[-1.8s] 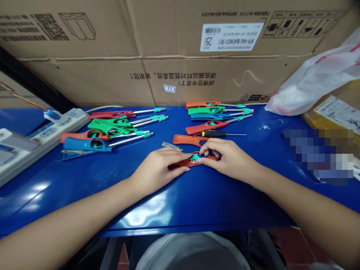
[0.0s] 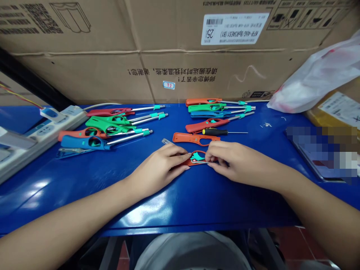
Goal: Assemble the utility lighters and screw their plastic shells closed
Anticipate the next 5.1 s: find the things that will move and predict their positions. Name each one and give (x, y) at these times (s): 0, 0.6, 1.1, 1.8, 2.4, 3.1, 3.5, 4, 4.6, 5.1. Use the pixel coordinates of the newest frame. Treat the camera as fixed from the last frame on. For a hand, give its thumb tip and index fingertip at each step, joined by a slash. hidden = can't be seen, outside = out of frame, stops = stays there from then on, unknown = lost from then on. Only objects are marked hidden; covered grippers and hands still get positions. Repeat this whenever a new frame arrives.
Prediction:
left hand: (189, 166)/(195, 158) (189, 166)/(195, 159) (189, 166)/(194, 159) (185, 170)/(198, 156) (182, 172)/(197, 160) (183, 168)/(196, 158) (184, 169)/(197, 160) (184, 171)/(193, 166) stops
right hand: (211, 162)/(211, 167) (220, 175)/(210, 174) (209, 160)/(207, 165) (211, 165)/(209, 172) (226, 162)/(224, 165) (216, 160)/(219, 165) (210, 158)/(215, 163) (210, 165)/(207, 171) (209, 168)/(203, 169) (208, 173)/(201, 171)

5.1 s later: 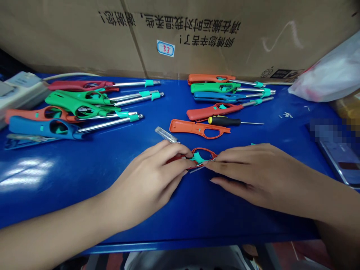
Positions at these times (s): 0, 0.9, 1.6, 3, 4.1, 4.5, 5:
orange utility lighter body with metal nozzle: (201, 157) (201, 158) (201, 159) (194, 159) (196, 157) (198, 157) (199, 158)
small clear gas tank: (167, 136) (167, 136) (167, 136) (165, 142) (181, 150) (180, 155) (178, 155)
left hand: (185, 171)/(198, 166) (184, 166)/(193, 166) (182, 171)/(199, 169) (167, 144)/(175, 141) (183, 154)/(196, 144) (185, 157)/(196, 151) (181, 159)/(193, 151)
right hand: (216, 178)/(205, 172) (212, 188)/(200, 172) (221, 176)/(215, 172) (207, 175)/(201, 174) (207, 173)/(202, 174) (206, 169)/(205, 173) (207, 158)/(203, 163)

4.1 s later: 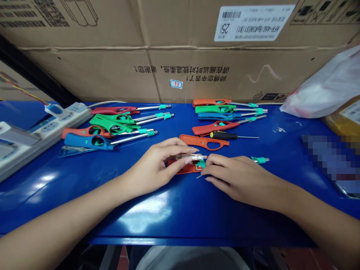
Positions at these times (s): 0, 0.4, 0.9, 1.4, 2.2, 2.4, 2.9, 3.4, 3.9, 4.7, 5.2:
right hand: (211, 178)/(207, 179) (209, 174)/(209, 178) (209, 164)/(207, 168) (209, 160)/(209, 164) (209, 159)/(210, 165) (209, 159)/(210, 165) (209, 160)/(211, 166) (209, 160)/(212, 166) (210, 160)/(211, 166) stops

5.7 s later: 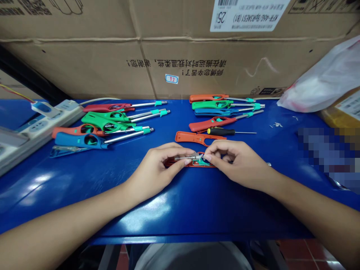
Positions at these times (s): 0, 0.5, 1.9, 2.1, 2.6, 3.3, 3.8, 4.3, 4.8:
small clear gas tank: (187, 157) (186, 157) (187, 159) (187, 159) (187, 159) (186, 160) (186, 159) (186, 160) (179, 159)
left hand: (190, 160)/(196, 155) (190, 160)/(196, 154) (192, 163)/(198, 158) (193, 163)/(198, 158) (192, 164)/(198, 158) (191, 166)/(198, 157) (191, 163)/(197, 157) (191, 164)/(197, 157) (181, 165)/(189, 157)
right hand: (205, 156)/(205, 162) (204, 157)/(204, 162) (203, 155)/(203, 160) (202, 156)/(202, 161) (201, 158)/(202, 162) (202, 155)/(201, 162) (203, 157)/(202, 160) (202, 157)/(201, 162) (206, 152)/(203, 154)

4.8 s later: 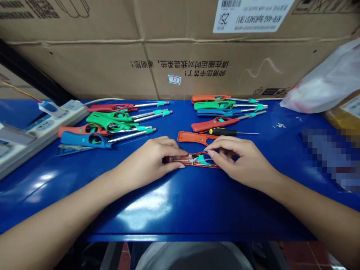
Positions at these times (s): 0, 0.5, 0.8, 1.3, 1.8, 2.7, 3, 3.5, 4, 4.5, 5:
small clear gas tank: (181, 159) (179, 159) (180, 160) (185, 163) (187, 162) (190, 159) (190, 159) (187, 160) (188, 160) (189, 160) (186, 161)
left hand: (183, 165)/(191, 157) (182, 163)/(186, 159) (184, 161)/(188, 160) (190, 166)/(194, 161) (189, 163)/(192, 161) (194, 175)/(207, 161) (195, 175)/(207, 161) (184, 162)/(185, 161) (182, 163)/(185, 163) (183, 163)/(186, 162) (177, 145)/(181, 143)
right hand: (209, 153)/(205, 154) (211, 159)/(204, 156) (212, 156)/(207, 154) (220, 159)/(216, 161) (222, 157)/(219, 161) (219, 157)/(221, 163) (220, 156)/(219, 161) (224, 151)/(222, 152) (222, 158)/(223, 157) (225, 158)/(225, 158) (226, 145)/(218, 144)

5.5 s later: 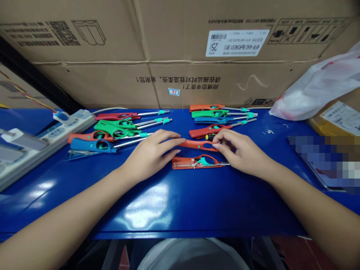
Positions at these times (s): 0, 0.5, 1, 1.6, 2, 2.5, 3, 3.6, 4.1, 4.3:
orange utility lighter body with metal nozzle: (204, 162) (204, 162) (204, 163) (203, 162) (203, 163) (202, 161) (201, 161) (201, 158) (197, 155) (195, 154)
orange plastic shell half: (197, 146) (198, 155) (197, 161) (197, 161) (198, 162) (197, 158) (196, 159) (195, 157) (189, 156) (187, 155)
left hand: (177, 150)/(185, 141) (180, 164)/(184, 153) (179, 168)/(184, 161) (180, 169)/(186, 161) (180, 170)/(186, 161) (181, 163)/(185, 156) (184, 166)/(183, 165) (181, 164)/(180, 164) (187, 151)/(188, 167) (184, 151)/(187, 165)
right hand: (215, 145)/(215, 147) (210, 161)/(206, 150) (209, 167)/(205, 158) (210, 166)/(206, 157) (210, 167)/(206, 158) (210, 164)/(204, 156) (207, 162)/(204, 161) (212, 158)/(213, 159) (203, 162)/(195, 147) (202, 158)/(195, 149)

